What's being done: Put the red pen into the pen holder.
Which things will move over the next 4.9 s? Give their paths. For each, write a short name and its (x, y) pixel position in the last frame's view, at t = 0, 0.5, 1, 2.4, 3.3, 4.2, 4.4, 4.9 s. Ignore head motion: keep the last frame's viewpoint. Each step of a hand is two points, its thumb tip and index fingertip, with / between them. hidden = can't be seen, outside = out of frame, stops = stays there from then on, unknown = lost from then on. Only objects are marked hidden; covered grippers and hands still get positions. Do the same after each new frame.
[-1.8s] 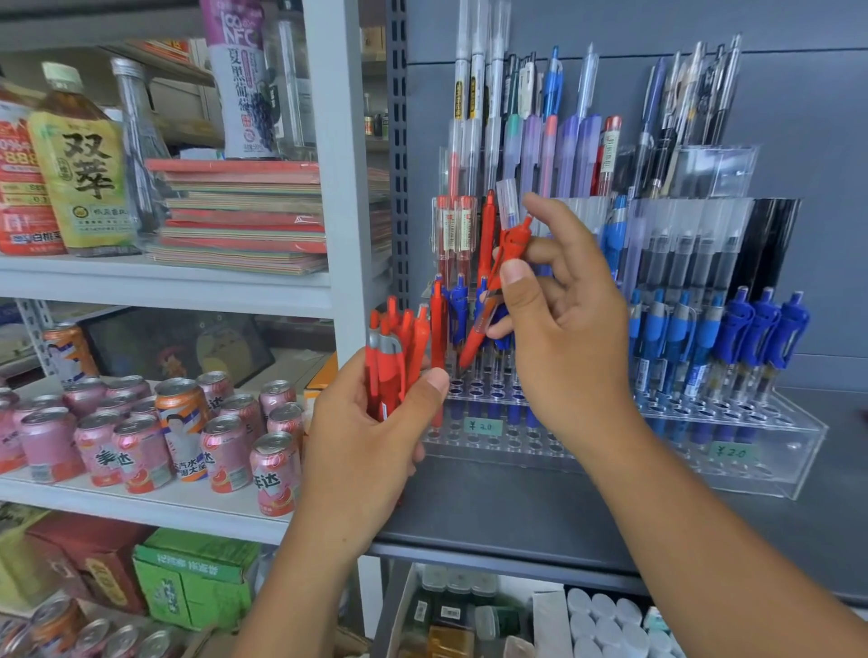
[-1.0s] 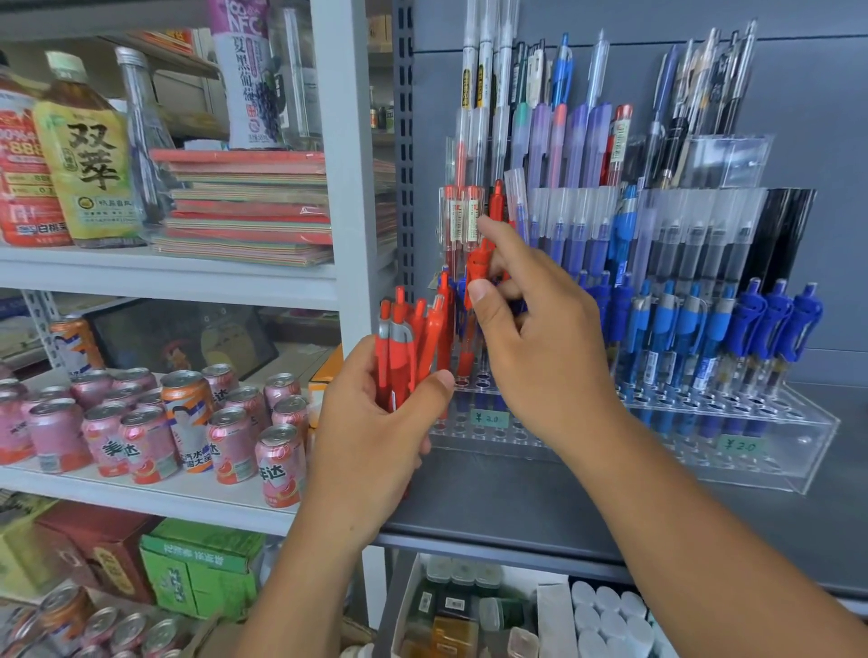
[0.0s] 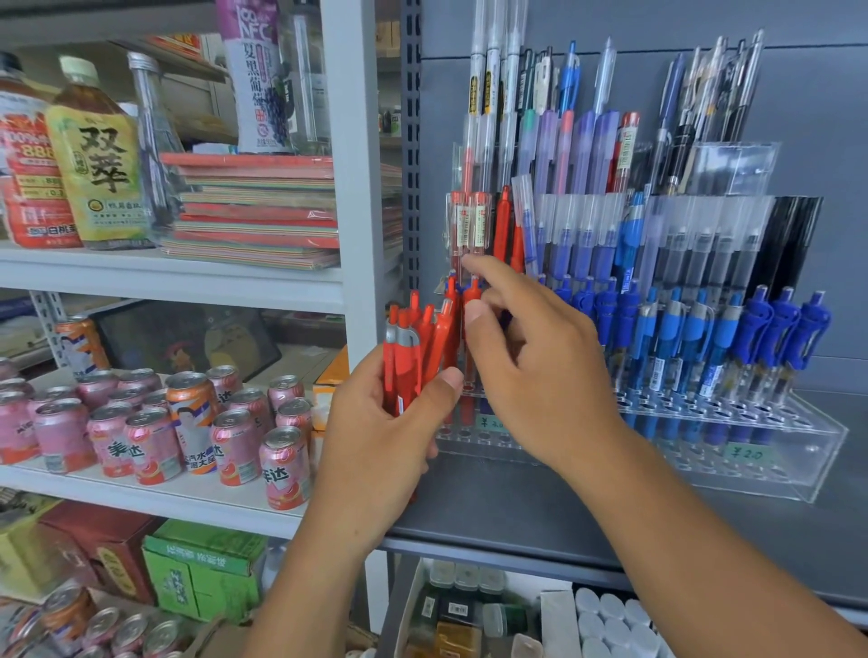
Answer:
red pen with clear barrel: (471, 332) (474, 305) stops
red pen with clear barrel: hidden (442, 331) (484, 319) (532, 285) (500, 306) (494, 313) (495, 309) (506, 313)
red pen with grey band: hidden hidden hidden (449, 343) (453, 336) (448, 349) (453, 348) (450, 393)
bunch of red pens: (416, 355) (409, 359) (411, 378) (419, 365) stops
left hand: (453, 366)/(448, 381) (464, 363)/(453, 384) (450, 388)/(454, 412) (461, 372)/(453, 403) (466, 375)/(467, 366) (460, 372)/(461, 372) (462, 373)/(466, 375) (466, 372)/(466, 381)
right hand: (477, 302)/(466, 255) (434, 334)/(425, 331) (499, 268)/(484, 277) (540, 249)/(560, 189) (491, 288)/(499, 218) (482, 308)/(488, 255) (485, 311)/(487, 266) (462, 322)/(465, 367)

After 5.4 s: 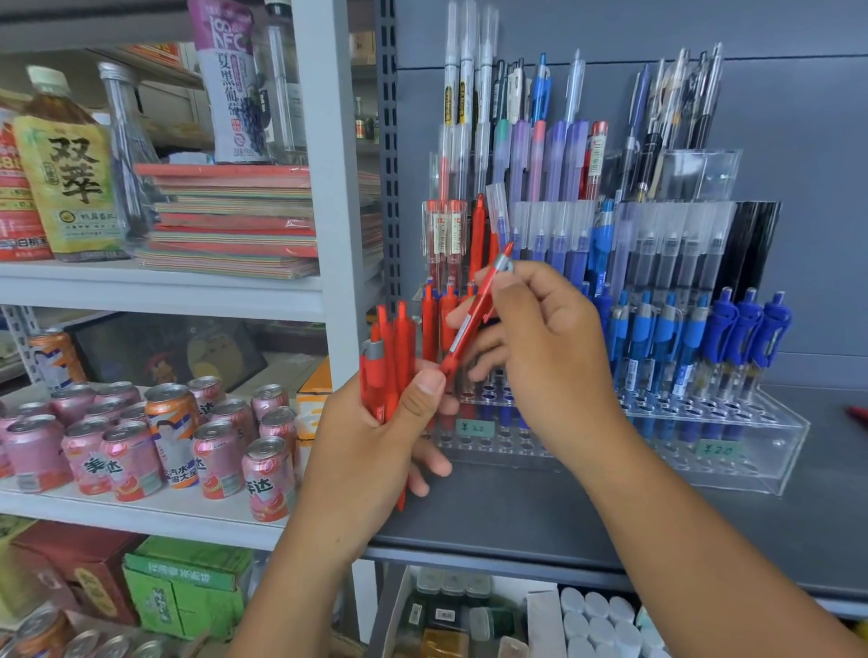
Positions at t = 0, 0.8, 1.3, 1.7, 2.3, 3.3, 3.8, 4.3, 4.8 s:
red pen with grey band: (475, 315) (520, 292) (529, 290) (516, 305) (490, 365) (491, 357) stops
solid red pen: hidden (442, 367) (463, 365) (449, 370) (445, 363) (431, 372) (523, 293) (537, 299) (534, 305)
solid red pen: hidden hidden hidden (427, 356) (423, 350) (408, 345) (408, 348) (426, 346) (421, 341)
red pen with grey band: (374, 377) (393, 369) (413, 380) (399, 376) (395, 374) (381, 368) (384, 368) (404, 366) (410, 364)
bunch of red pens: (391, 373) (418, 372) (433, 375) (423, 374) (419, 370) (401, 365) (395, 365) (413, 362) (414, 359)
left hand: (439, 372)/(444, 373) (423, 381)/(435, 397) (459, 393)/(461, 419) (443, 383)/(445, 416) (441, 381)/(447, 403) (425, 368)/(445, 364) (427, 368)/(446, 362) (426, 395)/(448, 385) (411, 389)/(457, 381)
right hand: (495, 277)/(467, 290) (536, 261)/(575, 188) (536, 270)/(560, 190) (515, 282)/(524, 205) (504, 301)/(486, 291) (429, 346)/(423, 272) (542, 255)/(583, 179) (547, 267)/(562, 191) (544, 272)/(558, 197)

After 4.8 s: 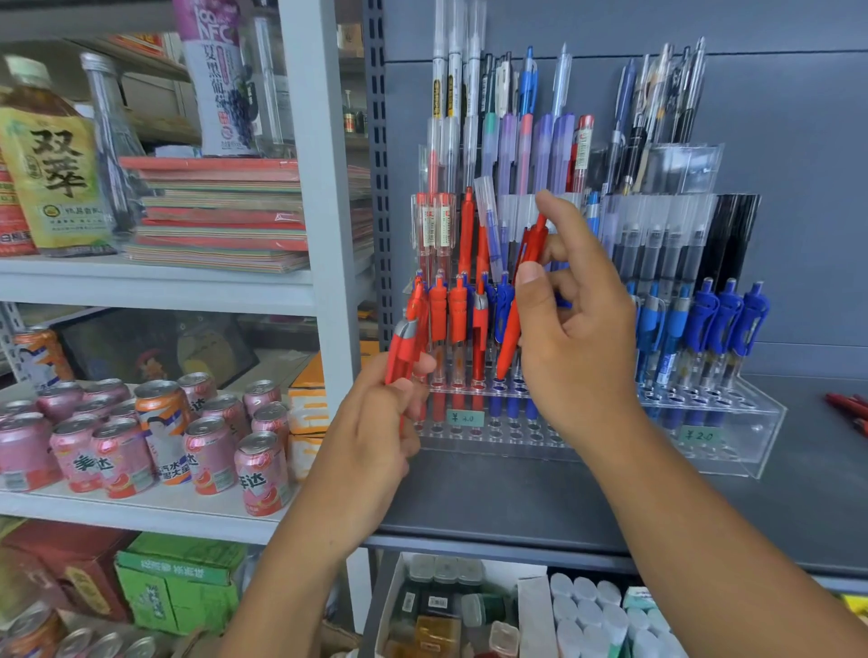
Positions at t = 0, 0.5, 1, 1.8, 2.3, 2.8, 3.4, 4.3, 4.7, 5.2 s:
solid red pen: (521, 296) (503, 323) (500, 337) (499, 345) (502, 355) stops
solid red pen: (411, 332) (407, 333) (403, 350) (406, 349) (416, 345) (449, 337) (555, 281) (534, 313) (526, 331) (521, 346)
red pen with grey band: (400, 355) (389, 347) (384, 346) (388, 346) (397, 349) (410, 350) (402, 337) (439, 348) stops
left hand: (401, 380)/(446, 371) (420, 362)/(445, 370) (417, 358)/(435, 372) (421, 361)/(435, 384) (427, 364)/(444, 380) (442, 367)/(465, 366) (404, 355)/(442, 356) (433, 372)/(457, 377) stops
right hand: (531, 264)/(543, 189) (504, 288)/(502, 227) (496, 292)/(493, 237) (497, 296)/(495, 248) (498, 296)/(485, 272) (451, 311)/(454, 325) (575, 245)/(609, 190) (530, 292)/(540, 222) (525, 304)/(525, 239) (524, 309)/(519, 260)

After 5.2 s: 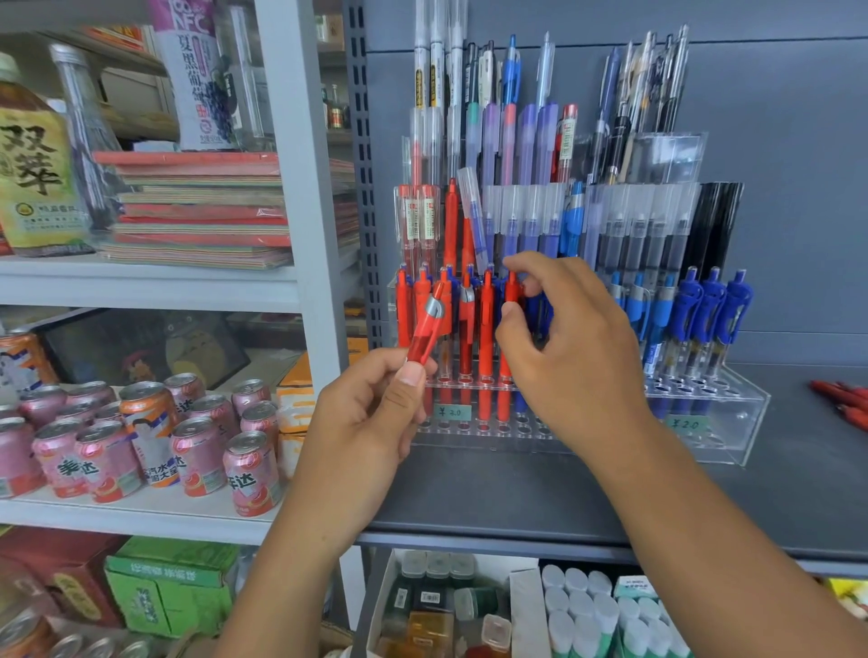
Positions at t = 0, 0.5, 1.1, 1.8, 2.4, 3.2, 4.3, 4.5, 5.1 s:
red pen with grey band: (422, 346) (425, 344) (512, 288) (549, 299) (527, 345) stops
left hand: (417, 366)/(442, 371) (431, 361)/(447, 367) (449, 379)/(447, 376) (457, 393)/(435, 407) (448, 394)/(427, 417) (451, 381)/(432, 409) outside outside outside
right hand: (509, 301)/(504, 252) (493, 308)/(476, 284) (546, 259)/(538, 261) (561, 272)/(559, 200) (533, 297)/(513, 270) (584, 377)/(585, 320) outside outside outside

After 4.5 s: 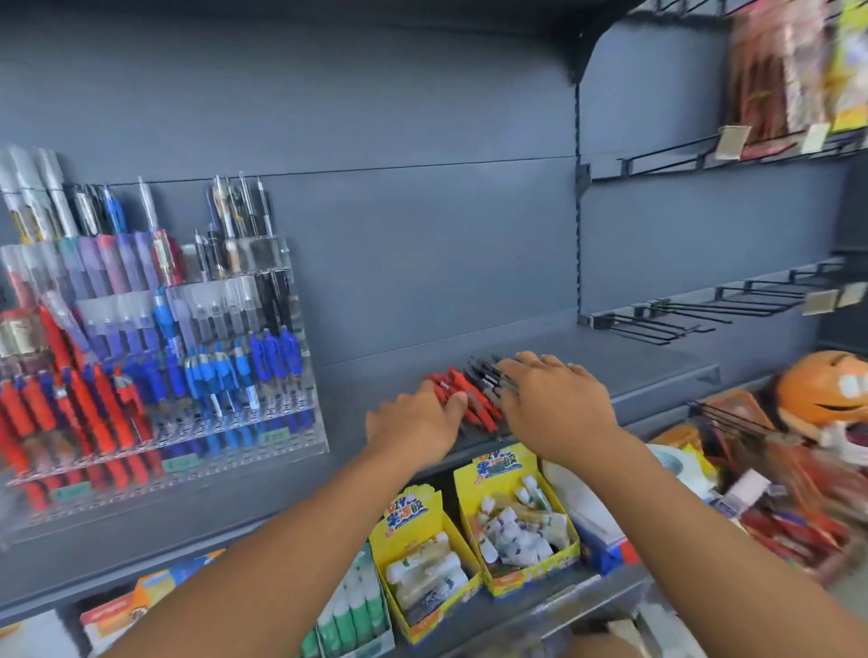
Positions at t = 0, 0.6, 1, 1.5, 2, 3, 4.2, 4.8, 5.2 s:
handful of red pens: (458, 400) (463, 397) (451, 408) (424, 419) (407, 396) (366, 345) (365, 373) stops
red pen with grey band and barcode: hidden hidden hidden hidden hidden (378, 282) (357, 351) (362, 343) (356, 371)
left hand: (461, 390)/(431, 397) (489, 390)/(453, 417) (466, 390)/(448, 406) (438, 392)/(440, 416) (417, 396)/(412, 399) (381, 349)/(391, 336) (382, 390)/(381, 380) (392, 385)/(379, 377) (380, 381)/(376, 380)
right hand: (506, 384)/(503, 373) (499, 371)/(495, 372) (495, 362)/(491, 364) (491, 353)/(489, 356) (473, 351)/(474, 357) (385, 280)/(389, 243) (345, 300)/(320, 292) (351, 283)/(322, 270) (342, 331)/(313, 319)

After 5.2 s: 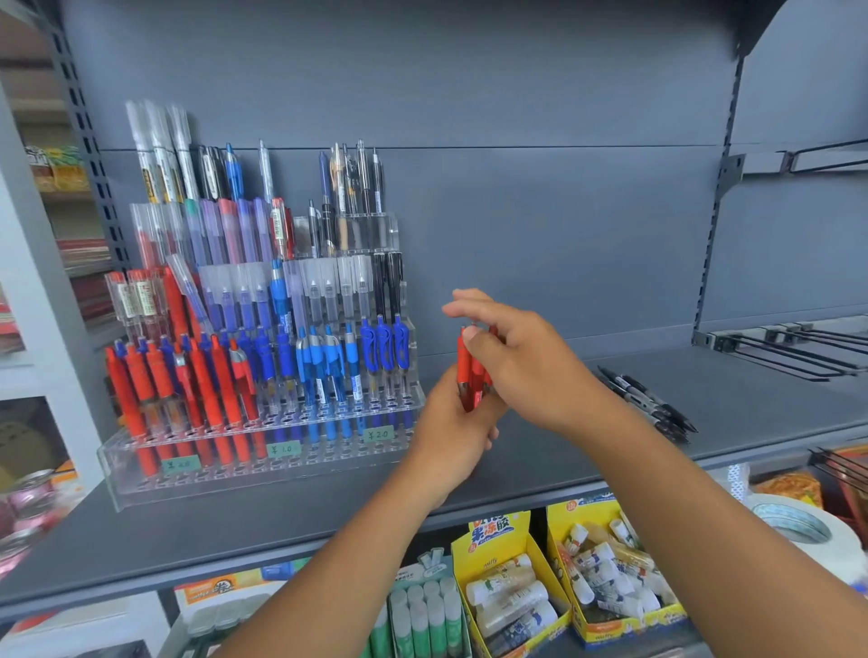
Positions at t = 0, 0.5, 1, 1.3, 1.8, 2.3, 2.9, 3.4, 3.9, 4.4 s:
handful of red pens: (469, 377) (398, 386) (236, 404) (217, 404) (194, 406) (193, 406) (186, 405) (186, 407) (175, 409) (168, 411)
red pen with grey band and barcode: (479, 376) (401, 383) (239, 403) (215, 404) (193, 408) (193, 406) (185, 407) (186, 407) (175, 409) (174, 410)
solid red pen: hidden hidden hidden (232, 390) (222, 361) (249, 329) (241, 347) (247, 385) (243, 392) (230, 357)
red pen with clear barrel and clip: hidden hidden hidden hidden (212, 397) (212, 398) (205, 397) (205, 397) (195, 401) (195, 393)
left hand: (500, 390)/(500, 388) (427, 403)/(431, 400) (263, 426)/(259, 406) (244, 417)/(238, 398) (231, 424)/(229, 411) (225, 422)/(224, 423) (220, 420)/(216, 425) (222, 419)/(217, 423) (220, 419)/(205, 425) (214, 421)/(219, 386)
right hand: (471, 329)/(438, 311) (433, 311)/(421, 294) (268, 376)/(255, 384) (231, 395)/(217, 409) (235, 328)/(234, 338) (269, 283)/(254, 234) (254, 309)/(230, 263) (252, 352)/(232, 310) (244, 359)/(236, 323) (189, 396)/(193, 415)

